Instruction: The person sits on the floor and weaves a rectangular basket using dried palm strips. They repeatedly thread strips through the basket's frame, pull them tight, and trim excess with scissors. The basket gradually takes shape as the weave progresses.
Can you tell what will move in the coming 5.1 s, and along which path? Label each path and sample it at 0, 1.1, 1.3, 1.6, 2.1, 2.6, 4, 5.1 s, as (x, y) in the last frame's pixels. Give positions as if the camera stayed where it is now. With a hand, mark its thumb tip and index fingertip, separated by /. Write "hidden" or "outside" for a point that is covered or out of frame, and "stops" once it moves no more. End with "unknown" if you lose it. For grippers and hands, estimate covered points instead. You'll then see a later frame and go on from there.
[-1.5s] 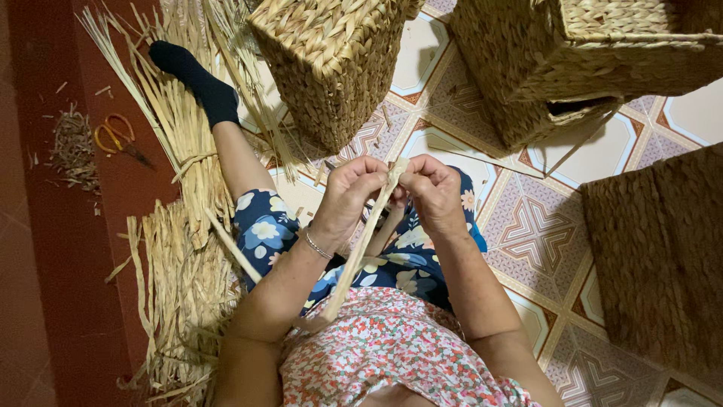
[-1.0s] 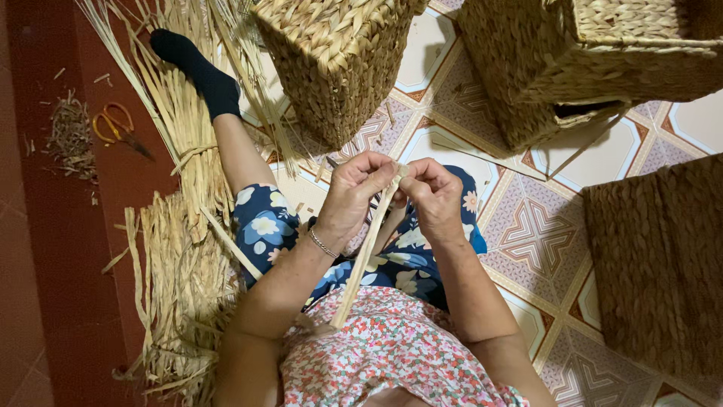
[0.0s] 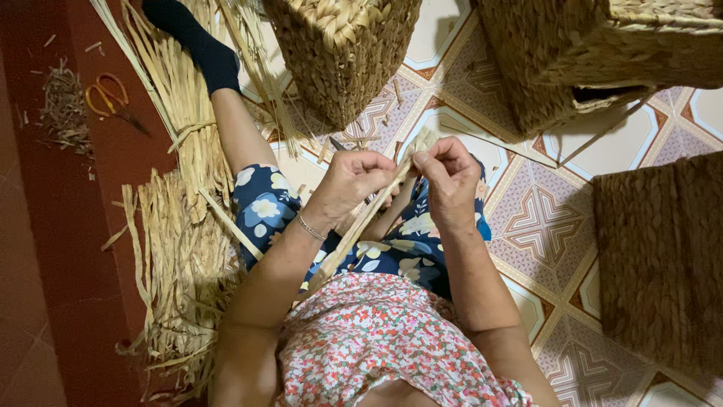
dried palm strip: (361, 222) (378, 206) (381, 211) (394, 189) (434, 161) (484, 174) (440, 126) (451, 144)
small unfinished woven basket: (342, 43) (342, 43) (342, 43) (342, 43) (342, 43) (342, 43) (315, 20) (390, 41)
left hand: (392, 175)/(397, 177) (388, 165)/(394, 166) (399, 169)/(401, 160) (400, 178)/(408, 174) (378, 195)/(378, 204) (295, 186)/(296, 186) (345, 112)/(345, 79) (378, 144)/(371, 147)
right hand: (422, 155)/(426, 157) (407, 164)/(411, 163) (412, 157)/(414, 154) (440, 125)/(445, 133) (575, 84)/(571, 91) (672, 168)/(668, 165) (449, 149)/(443, 152) (480, 162)/(478, 166)

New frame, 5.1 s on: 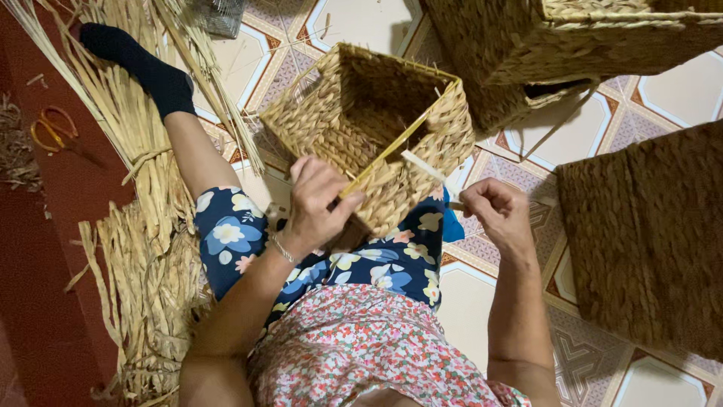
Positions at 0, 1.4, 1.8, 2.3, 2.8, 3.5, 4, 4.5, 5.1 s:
dried palm strip: (435, 174) (427, 183) (407, 147) (375, 91) (400, 108) (411, 135) (472, 187) (501, 190) (219, 149)
small unfinished woven basket: (371, 133) (370, 135) (358, 128) (392, 116) (361, 140) (361, 135) (365, 138) (360, 144) (355, 140)
left hand: (359, 187)/(351, 189) (380, 155)/(373, 159) (377, 168)/(374, 167) (385, 172)/(379, 148) (378, 186)/(387, 133) (384, 177)/(377, 156) (380, 175)/(381, 174) (397, 180)/(380, 171) (310, 151)/(316, 142)
right hand: (466, 193)/(464, 196) (438, 194)/(443, 198) (468, 98)/(492, 85) (247, 107)/(208, 88) (400, 189)/(402, 165) (448, 216)/(469, 220) (473, 269)/(497, 274) (424, 244)/(417, 209) (404, 149)/(403, 151)

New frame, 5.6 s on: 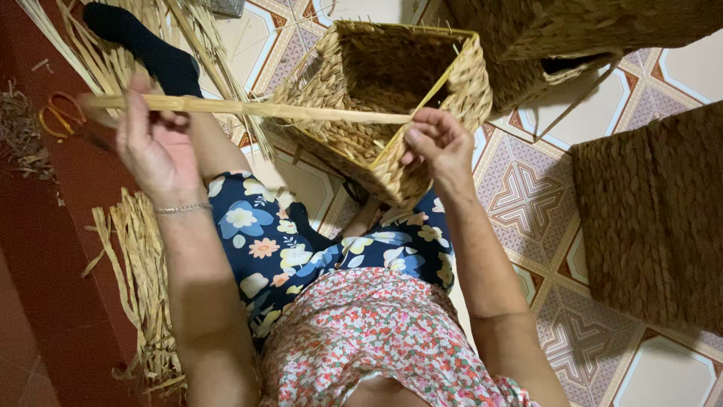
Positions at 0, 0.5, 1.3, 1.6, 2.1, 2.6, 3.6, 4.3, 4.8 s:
dried palm strip: (226, 107) (225, 123) (250, 191) (252, 210) (258, 206) (255, 187) (253, 174) (418, 158) (475, 258)
small unfinished woven basket: (384, 111) (390, 111) (401, 110) (399, 110) (401, 115) (394, 117) (393, 120) (390, 117) (391, 110)
left hand: (129, 98)/(139, 83) (95, 123)/(66, 101) (306, 102)/(313, 111) (399, 144)/(396, 136) (405, 157)/(409, 143) (409, 150)/(407, 149) (409, 147)/(412, 142) (403, 129)/(404, 123) (403, 143)/(411, 130)
right hand: (410, 132)/(414, 118) (426, 145)/(434, 134) (423, 152)/(433, 142) (422, 153)/(440, 150) (423, 157)/(435, 154) (419, 158)/(433, 154) (416, 161)/(429, 156) (544, 282)/(544, 283) (541, 362)/(554, 375)

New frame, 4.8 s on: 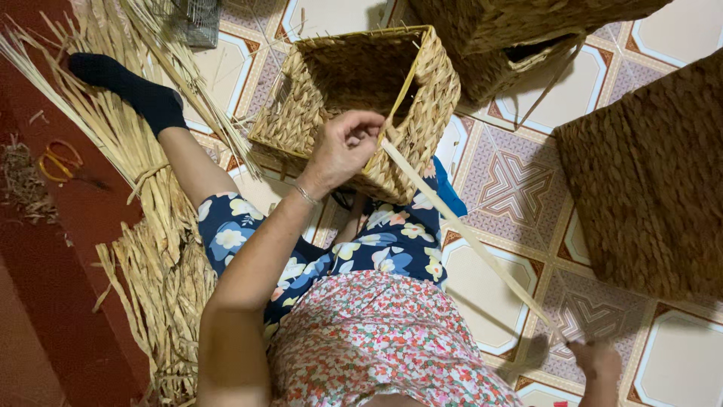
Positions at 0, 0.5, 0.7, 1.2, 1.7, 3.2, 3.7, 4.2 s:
dried palm strip: (474, 243) (440, 238) (404, 184) (424, 185) (356, 159) (196, 84) (165, 91) (194, 100)
small unfinished woven basket: (359, 109) (360, 117) (362, 117) (352, 114) (354, 112) (355, 120) (343, 112) (346, 111)
left hand: (376, 139)/(382, 125) (384, 132)/(379, 137) (377, 136)/(376, 140) (374, 139)/(373, 139) (371, 134)/(366, 144) (167, 67)/(184, 66) (52, 55)/(17, 47) (50, 67)/(25, 46)
right hand: (563, 339)/(578, 351) (471, 230)/(472, 216) (411, 193)/(411, 182) (432, 183)/(429, 192) (396, 136)/(389, 132) (382, 141)/(373, 136) (381, 137)/(373, 133) (385, 143)/(381, 133)

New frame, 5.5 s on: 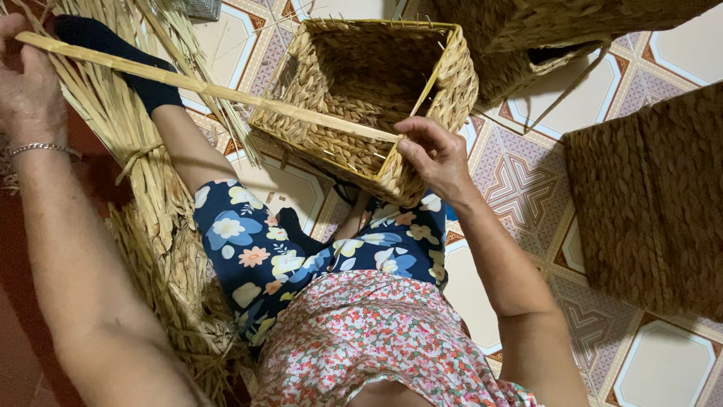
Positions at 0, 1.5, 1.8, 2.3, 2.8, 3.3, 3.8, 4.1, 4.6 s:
dried palm strip: (203, 87) (256, 180) (251, 199) (260, 169) (232, 161) (244, 175) (446, 201) (472, 242) (446, 239)
left hand: (29, 48)/(25, 27) (372, 125)/(367, 117) (386, 131)/(385, 121) (392, 149)/(389, 143) (388, 148)/(388, 136) (391, 141)/(387, 135) (384, 141)/(386, 136) (381, 145)/(387, 136) (394, 146)/(393, 149)
right hand: (399, 145)/(399, 129) (407, 148)/(411, 120) (407, 152)/(409, 121) (410, 153)/(421, 128) (403, 154)/(408, 147) (404, 162)/(410, 168) (543, 279)/(540, 283) (558, 329)/(564, 330) (522, 284)/(531, 266)

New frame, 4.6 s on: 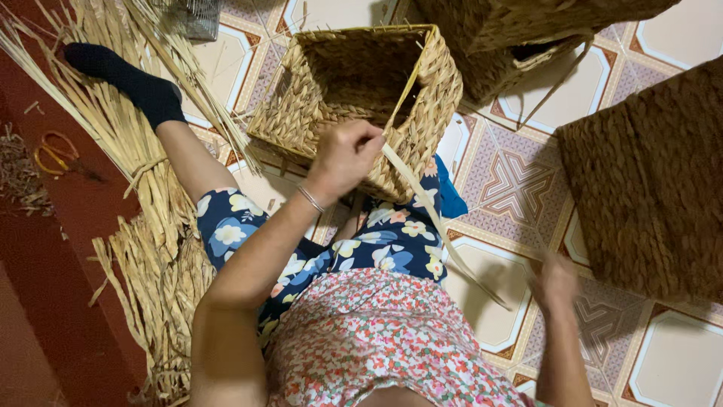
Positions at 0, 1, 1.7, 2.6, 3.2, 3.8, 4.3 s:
dried palm strip: (439, 228) (408, 182) (379, 141) (211, 113) (204, 130) (275, 111) (299, 84)
left hand: (380, 139)/(379, 143) (382, 150)/(373, 122) (363, 122)/(364, 111) (117, 90)/(84, 83) (68, 121)/(53, 112) (311, 101)/(317, 114) (370, 137)/(361, 125)
right hand: (528, 269)/(535, 251) (419, 201)/(413, 210) (389, 142)/(395, 126) (389, 139)/(402, 129) (389, 145)/(400, 132) stops

